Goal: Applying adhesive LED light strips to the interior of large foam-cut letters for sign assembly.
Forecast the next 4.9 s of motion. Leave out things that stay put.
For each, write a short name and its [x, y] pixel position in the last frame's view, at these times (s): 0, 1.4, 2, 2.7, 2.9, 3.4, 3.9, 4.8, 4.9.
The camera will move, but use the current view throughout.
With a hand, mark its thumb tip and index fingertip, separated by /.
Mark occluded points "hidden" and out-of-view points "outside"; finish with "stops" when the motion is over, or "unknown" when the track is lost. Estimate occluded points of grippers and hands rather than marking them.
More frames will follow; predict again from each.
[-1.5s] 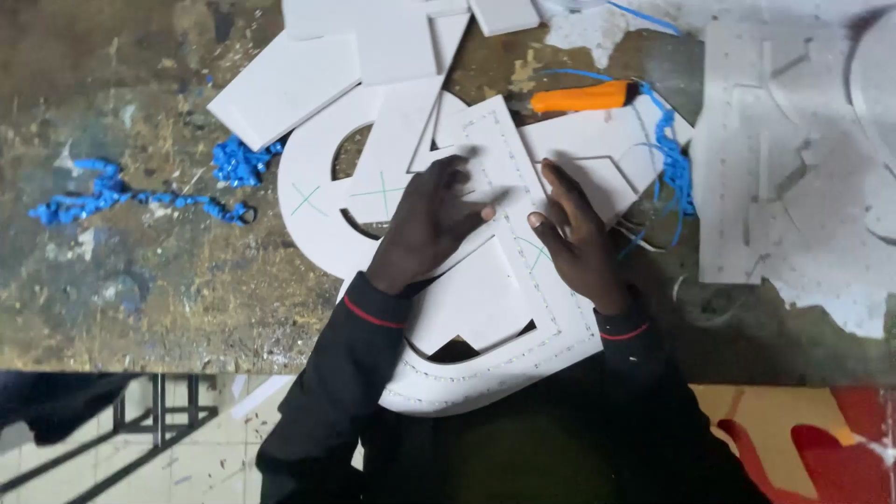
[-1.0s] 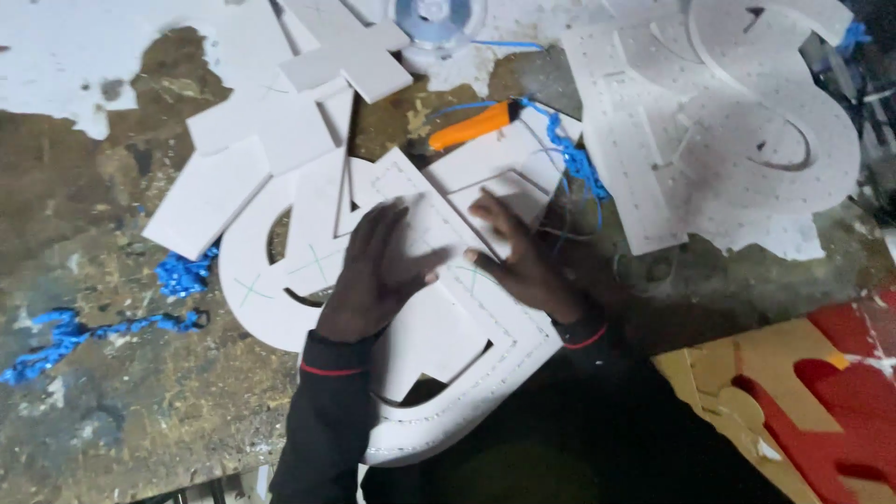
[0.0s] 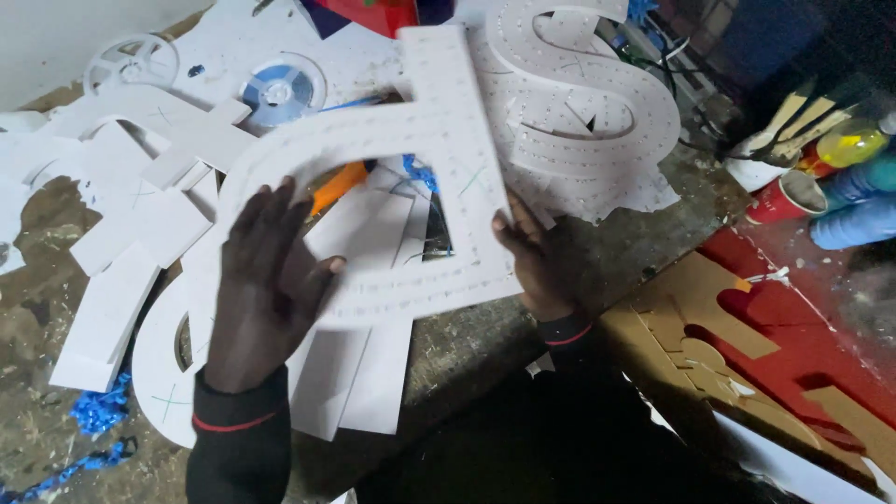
white foam letter P with LED strips: [385, 182] [550, 97] stops
white foam letter M: [329, 301] [240, 300] [218, 309] [217, 297] stops
orange utility knife: [337, 185] [337, 185] [337, 185] [347, 181] [340, 187] [317, 175] [293, 163] [304, 156] [304, 156]
LED strip with blue backing: [417, 172] [415, 176] [410, 161] [403, 174] [401, 187] [416, 153] [373, 178] [353, 229] [353, 229]
left hand: [334, 264]/[306, 198] [380, 321]/[359, 276] [350, 339]/[337, 295] [368, 220]/[345, 176] [370, 211]/[362, 170] [314, 204]/[309, 173] [323, 198]/[323, 162] [279, 277]/[288, 251] [288, 282]/[275, 253]
right hand: [496, 221]/[492, 182] [406, 211]/[400, 191] [396, 154]/[392, 148] [394, 141]/[388, 142] [381, 157]/[376, 156] [427, 121]/[430, 122] [362, 169]/[357, 164] [260, 319]/[241, 305] [252, 319]/[244, 317]

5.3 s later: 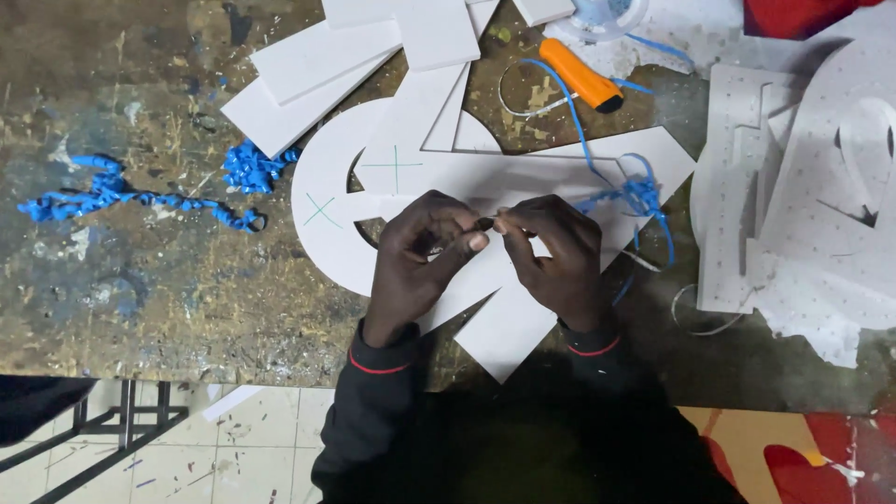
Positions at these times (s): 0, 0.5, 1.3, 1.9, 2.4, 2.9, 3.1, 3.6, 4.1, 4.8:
white foam letter M: [420, 151] [420, 151] [420, 151] [420, 151] [420, 151] [420, 151] [420, 151] [426, 156] [438, 155] [479, 184]
LED strip with blue backing: [619, 199] [542, 194] [556, 185] [638, 183] [645, 213] [665, 210] [679, 207] [681, 219] [676, 227] [699, 177]
left hand: [481, 241]/[475, 219] [392, 212]/[396, 211] [402, 204]/[406, 207] [503, 223]/[497, 229] [526, 235]/[512, 207] [568, 286]/[546, 241] [564, 290]/[553, 255] [541, 240]/[539, 210] [550, 267]/[548, 218] [627, 328]/[642, 268]
right hand: [503, 218]/[499, 215] [397, 203]/[397, 217] [415, 209]/[402, 206] [508, 233]/[505, 228] [662, 169]/[656, 167] [572, 198]/[567, 196] [612, 183]/[609, 182] [633, 171]/[628, 172] [604, 182]/[600, 178] [687, 152]/[701, 160]

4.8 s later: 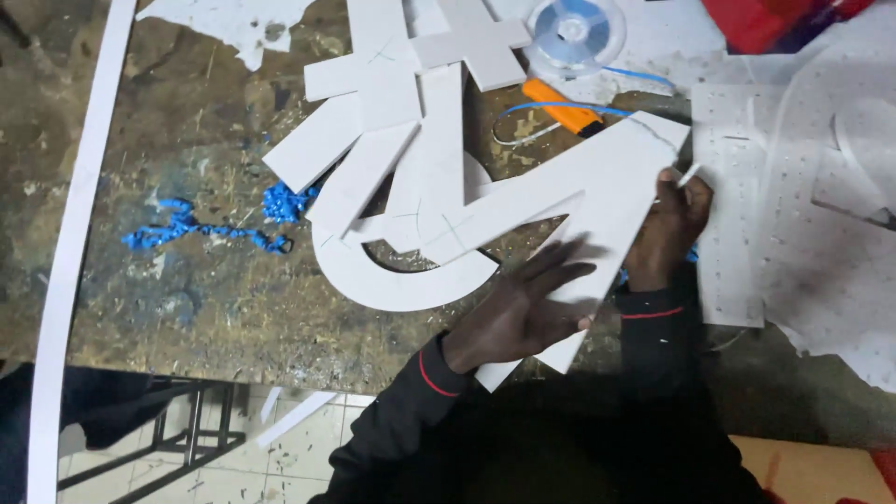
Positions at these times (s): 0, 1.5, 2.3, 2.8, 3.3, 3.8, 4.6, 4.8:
white foam letter M: [469, 207] [493, 235] [482, 245] stops
LED strip with blue backing: [679, 189] [668, 187] [647, 240] [646, 241] [643, 247] [637, 247] [650, 240] [651, 240]
left hand: [588, 326]/[597, 268] [498, 243]/[466, 189] [384, 103]/[341, 82] [439, 120]/[406, 80] [389, 288]/[354, 245] [401, 235]/[391, 196] [393, 213]/[401, 171] [416, 196]/[414, 160]
right hand: [663, 167]/[680, 174] [632, 174]/[664, 170] [538, 201]/[541, 191] [535, 201]/[539, 190] [532, 198]/[535, 189] [532, 197]/[541, 188] [539, 196]/[544, 189] [542, 196]/[544, 188]

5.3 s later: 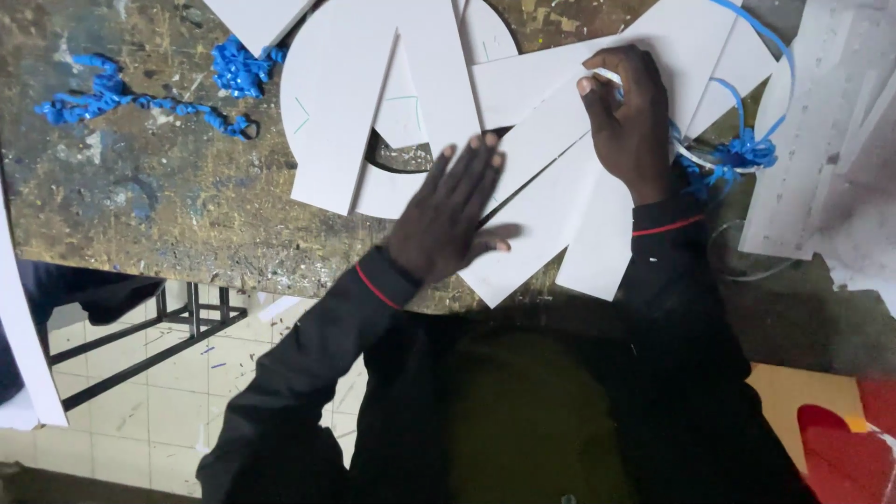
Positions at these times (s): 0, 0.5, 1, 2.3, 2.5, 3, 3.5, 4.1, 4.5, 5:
white foam letter M: [476, 137] [484, 129] [497, 112] [478, 113] [475, 113] [447, 89] [432, 65] [440, 52] [425, 68] [471, 18]
LED strip with blue backing: [721, 154] [758, 153] [721, 108] [738, 150] [730, 150] [716, 156] [692, 169] [701, 165] [704, 167] [677, 176]
left hand: [522, 248]/[502, 156] [571, 207]/[552, 118] [649, 123]/[660, 49] [551, 279]/[581, 212] [551, 324]/[554, 321] [538, 256]/[559, 214] [450, 253]/[509, 224] [539, 250]/[516, 170] [495, 269]/[483, 208] [441, 231]/[448, 166]
right hand: [587, 78]/[589, 67] [739, 62]/[738, 51] [746, 45]/[749, 35] [659, 75]/[651, 53] [658, 70]/[650, 50] [641, 73]/[642, 56] [597, 84]/[587, 70] [599, 83]/[590, 61] [580, 103]/[567, 85] [644, 101]/[638, 88]

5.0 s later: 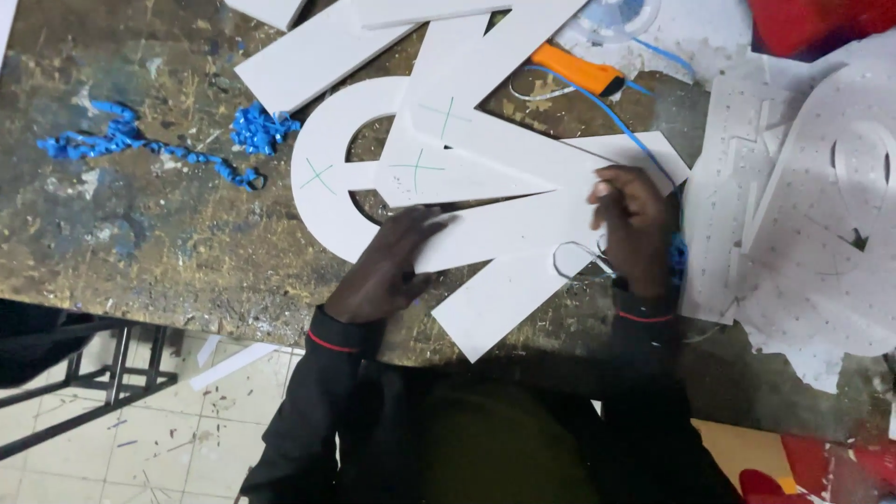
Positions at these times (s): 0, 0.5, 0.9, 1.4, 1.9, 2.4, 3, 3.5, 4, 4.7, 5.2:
LED strip with blue backing: [630, 245] [611, 265] [584, 254] [592, 252] [587, 250] [575, 248] [569, 248] [563, 249] [572, 250] [580, 242] [583, 240]
left hand: [435, 280]/[447, 223] [434, 271]/[412, 208] [428, 276]/[405, 213] [427, 268]/[412, 207] [412, 251]/[391, 219] [391, 226]/[401, 216] [395, 220]/[404, 213] [395, 221]/[405, 216] [412, 226]/[408, 218] [411, 227]/[408, 218] [417, 215]/[410, 217]
right hand: [603, 186]/[597, 176] [464, 240]/[457, 237] [435, 230]/[437, 230] [473, 183]/[470, 191] [439, 213]/[435, 219] [421, 220]/[431, 228] [429, 224]/[435, 229] [426, 226]/[434, 227] [427, 226]/[433, 213] [456, 212]/[464, 201] [457, 208]/[464, 203]

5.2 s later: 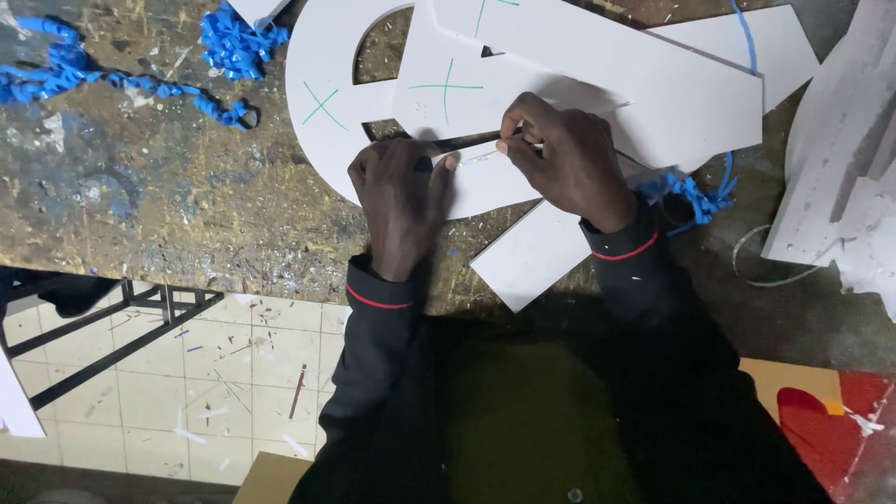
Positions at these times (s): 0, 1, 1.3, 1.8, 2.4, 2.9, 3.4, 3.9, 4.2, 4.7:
LED strip with blue backing: [669, 186] [672, 187] [670, 187] [670, 189] [673, 192] [675, 190] [675, 189] [679, 189] [619, 173] [678, 159]
left hand: [452, 158]/[441, 157] [449, 170]/[445, 152] stops
right hand: [500, 142]/[510, 135] [504, 153]/[501, 146] [498, 170]/[495, 167] [494, 174]/[494, 174] [500, 163]/[500, 167] [501, 157]/[507, 163] [502, 158]/[507, 163] [511, 147]/[500, 141] [589, 117]/[586, 113] [674, 123]/[679, 117]

